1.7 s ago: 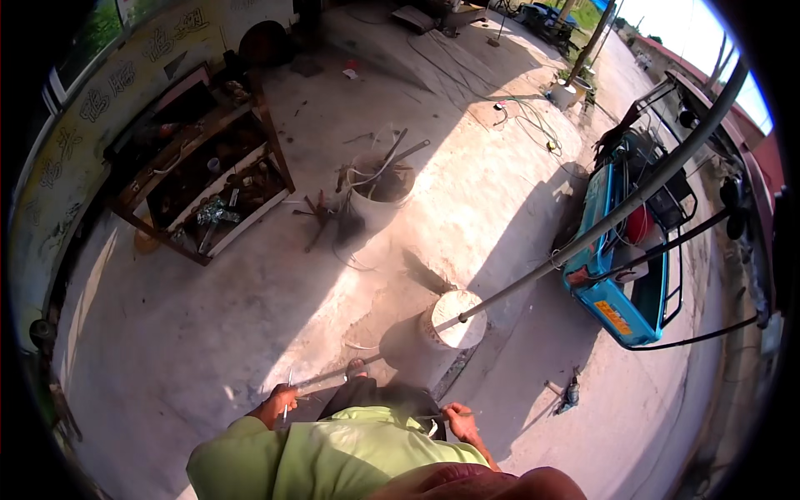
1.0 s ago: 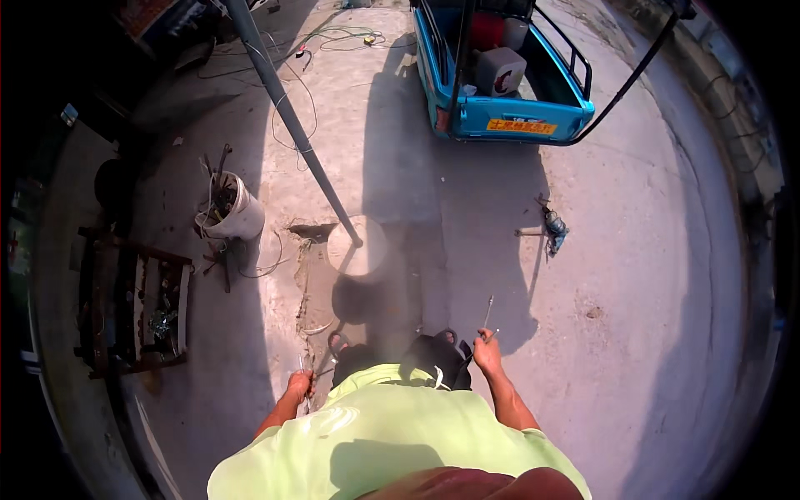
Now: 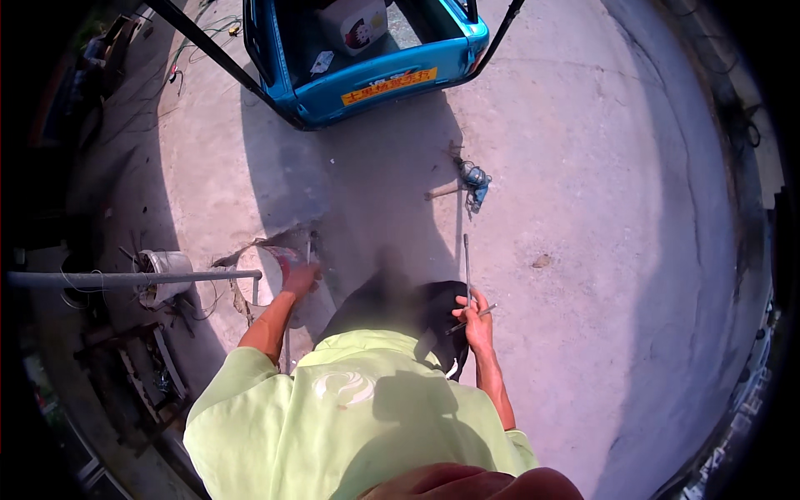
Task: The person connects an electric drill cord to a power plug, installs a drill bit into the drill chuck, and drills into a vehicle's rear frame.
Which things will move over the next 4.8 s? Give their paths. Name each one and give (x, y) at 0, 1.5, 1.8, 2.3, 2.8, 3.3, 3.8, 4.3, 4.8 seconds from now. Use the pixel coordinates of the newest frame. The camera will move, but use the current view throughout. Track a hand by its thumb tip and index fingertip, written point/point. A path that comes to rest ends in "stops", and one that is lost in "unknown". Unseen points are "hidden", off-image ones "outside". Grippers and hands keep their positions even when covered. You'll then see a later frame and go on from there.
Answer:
blue electric drill: (475, 184) (475, 184) (475, 184) (475, 184) (475, 184) (471, 177) (479, 175) (478, 166) (484, 170)
long silver T-handle wrench: (309, 250) (426, 162) (437, 168) (413, 171) stops
silver T-handle socket wrench: (468, 275) (496, 119) (486, 127) (467, 127) (469, 129) stops
left hand: (316, 263)/(319, 274) (417, 180)/(422, 178) (432, 183)/(434, 182) (408, 187)/(414, 186) (423, 177)/(422, 178) (455, 158)/(449, 162) (474, 160)/(467, 161) (470, 150)/(461, 158) (474, 155)/(466, 159)
right hand: (469, 311)/(472, 291) (519, 162)/(506, 156) (509, 154)/(500, 152) (477, 149)/(473, 141) (481, 155)/(479, 147) (472, 163)/(470, 157) (470, 173)/(468, 171) (464, 162)/(462, 160) (470, 166)/(468, 165)

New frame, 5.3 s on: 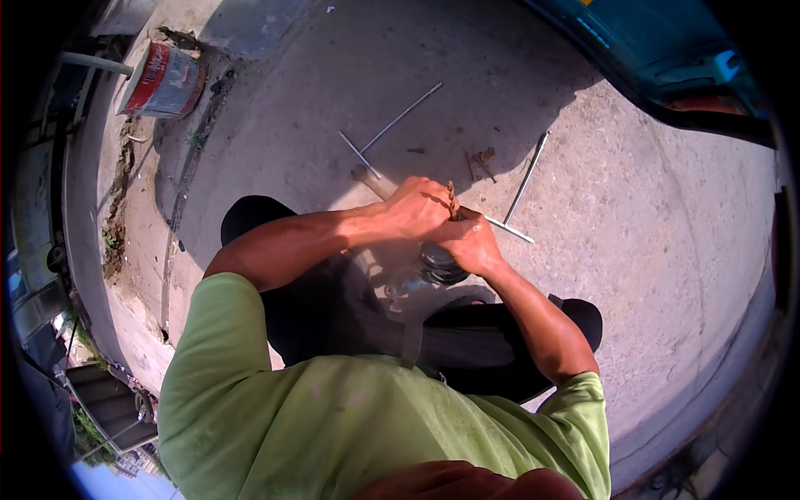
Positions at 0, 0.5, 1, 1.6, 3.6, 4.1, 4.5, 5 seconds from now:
blue electric drill: (440, 260) (439, 266) (483, 211) (503, 189) (529, 197) (529, 191) (553, 187) (561, 163)
black drill power cord with plug: (441, 269) (440, 276) (467, 224) (479, 206) (464, 150) (487, 192) (496, 143) (481, 203)
left hand: (460, 228)/(435, 214) (454, 231)/(433, 216) (460, 187)/(450, 169) (435, 203)/(447, 171) (430, 116)/(424, 123) (464, 192)/(465, 186) (403, 170)/(396, 164) (392, 252)/(389, 242)
right hand: (433, 237)/(436, 230) (429, 245)/(429, 239) (489, 168)/(485, 166) (520, 133)/(511, 146) (591, 187)/(582, 177) (595, 168)/(588, 162) (625, 172)/(617, 168) (627, 166)/(620, 161)

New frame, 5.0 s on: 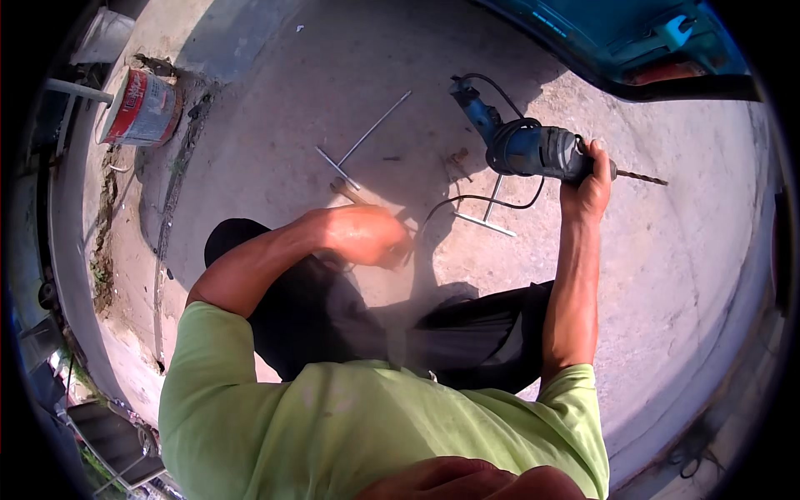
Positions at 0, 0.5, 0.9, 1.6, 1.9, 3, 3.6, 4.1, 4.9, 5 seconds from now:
blue electric drill: (528, 149) (507, 184) (543, 148) (474, 208) (517, 145) (557, 127) (474, 213) (468, 231) (405, 242) (405, 242)
black drill power cord with plug: (456, 199) (388, 27) (350, 77) (435, 207) (414, 174) (304, 87) (280, 49) (301, 144) (39, 255) (25, 261)
left hand: (375, 255)/(371, 247) (231, 36)/(241, 45) (216, 80)/(218, 86) (433, 191)/(448, 178) (387, 178)/(384, 169) (264, 116)/(256, 122) (225, 69)/(225, 72) (258, 68)/(255, 67) (93, 413)/(120, 445) (62, 335)/(79, 382)
right hand: (595, 144)/(588, 141) (555, 145)/(544, 146) (607, 148)/(600, 145) (567, 167)/(545, 164) (585, 139)/(578, 134) (623, 164)/(607, 160) (519, 166)/(514, 175) (490, 188)/(489, 197) unknown

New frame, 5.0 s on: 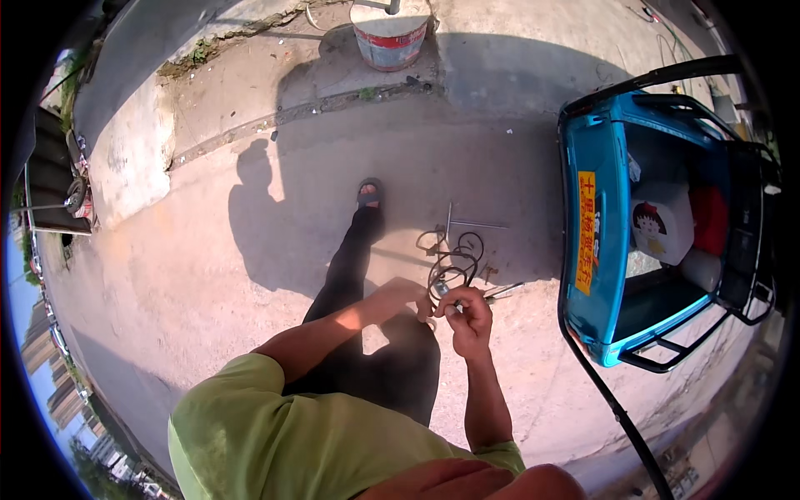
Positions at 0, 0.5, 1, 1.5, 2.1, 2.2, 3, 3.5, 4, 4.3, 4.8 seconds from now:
black drill power cord with plug: (450, 269) (472, 150) outside outside (677, 37) (683, 41) (675, 52) (670, 45) (692, 66) (697, 87) (692, 93)
yellow extension socket with cable: hidden (677, 93) (677, 93) (677, 93) (677, 93) (677, 93) (677, 93) (674, 89) (689, 64) (694, 64) (696, 60)
second black cable with black plug: hidden hidden hidden hidden (676, 96) (676, 96) (676, 96) (676, 96) (689, 72) (692, 76) (687, 82)
left hand: (424, 289)/(424, 311) (463, 77)/(482, 98) outside (623, 6)/(624, 13) (672, 30)/(671, 34) (679, 32)/(678, 39) (678, 79)/(674, 79) (672, 84)/(671, 90) (688, 58)/(686, 68) (694, 58)/(690, 67) (698, 63)/(692, 65)
right hand: (448, 306)/(447, 296) (432, 227)/(428, 215) (530, 128)/(527, 128) (607, 40)/(605, 50) (679, 29)/(678, 32) (686, 38)/(685, 41) (672, 45)/(673, 48) (669, 40)/(669, 45) (692, 61)/(690, 66) (696, 74)/(691, 77) (695, 80)/(688, 79)

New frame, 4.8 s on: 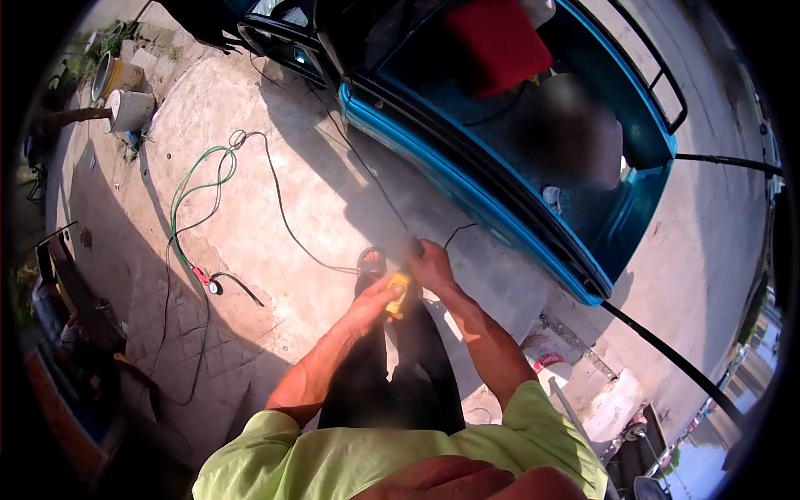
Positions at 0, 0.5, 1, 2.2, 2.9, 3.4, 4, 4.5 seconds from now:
black drill power cord with plug: (450, 240) (460, 236) (459, 330) (535, 356) (595, 329) (591, 250) (593, 216) (598, 231)
yellow extension socket with cable: (396, 294) (377, 322) (470, 338) (589, 373) (642, 343) (615, 282) (623, 262) (636, 250)
second black cable with black plug: (412, 246) (429, 209) (429, 209) hidden hidden hidden hidden hidden
left hand: (399, 288)/(403, 282) (381, 337)/(380, 315) (460, 356)/(477, 328) (574, 381)/(588, 369) (631, 349)/(639, 336) (614, 287)/(607, 278) (622, 263)/(615, 257) (634, 252)/(629, 248)
right hand: (401, 249)/(409, 251) (457, 244)/(457, 245) (502, 363)/(505, 352) (589, 384)/(587, 383) (642, 352)/(643, 346) (662, 315)/(661, 310) (666, 298)/(661, 297) (694, 291)/(688, 294)

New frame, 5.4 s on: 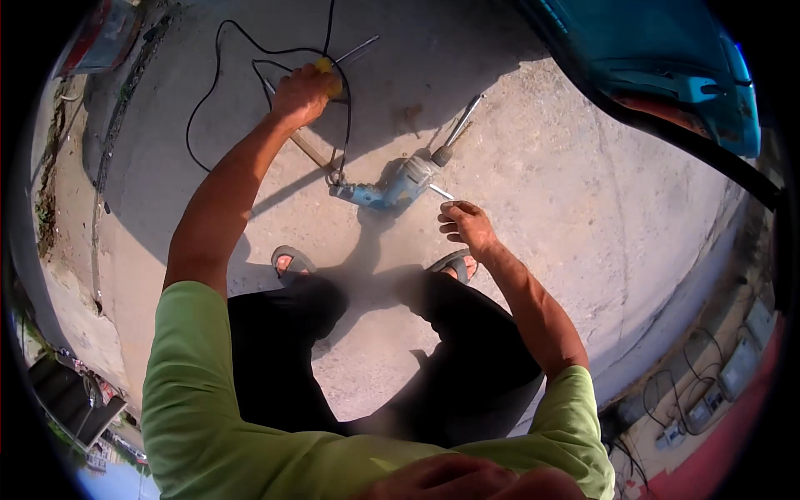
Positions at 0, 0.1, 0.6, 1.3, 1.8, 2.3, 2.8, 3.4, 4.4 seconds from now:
blue electric drill: (402, 185) (402, 185) (408, 183) (431, 137) (412, 130) (384, 134) (434, 144) (438, 142) (440, 134)
yellow extension socket with cable: (328, 76) (344, 74) (292, 94) stops
left hand: (323, 95)/(331, 82) (334, 94)/(343, 78) (384, 211)/(406, 190) (426, 180)/(401, 127) (415, 176)/(415, 150) (385, 180)/(405, 151) (430, 192)/(443, 157) (436, 189)/(447, 155) (439, 182)/(445, 164)
right hand: (446, 206)/(442, 210) (445, 194)/(445, 200) (421, 157)/(430, 160) (451, 89)/(431, 91) (457, 102)/(446, 99) (421, 135)/(408, 132) (490, 96)/(461, 88) (493, 97)/(465, 88) (679, 142)/(680, 133)

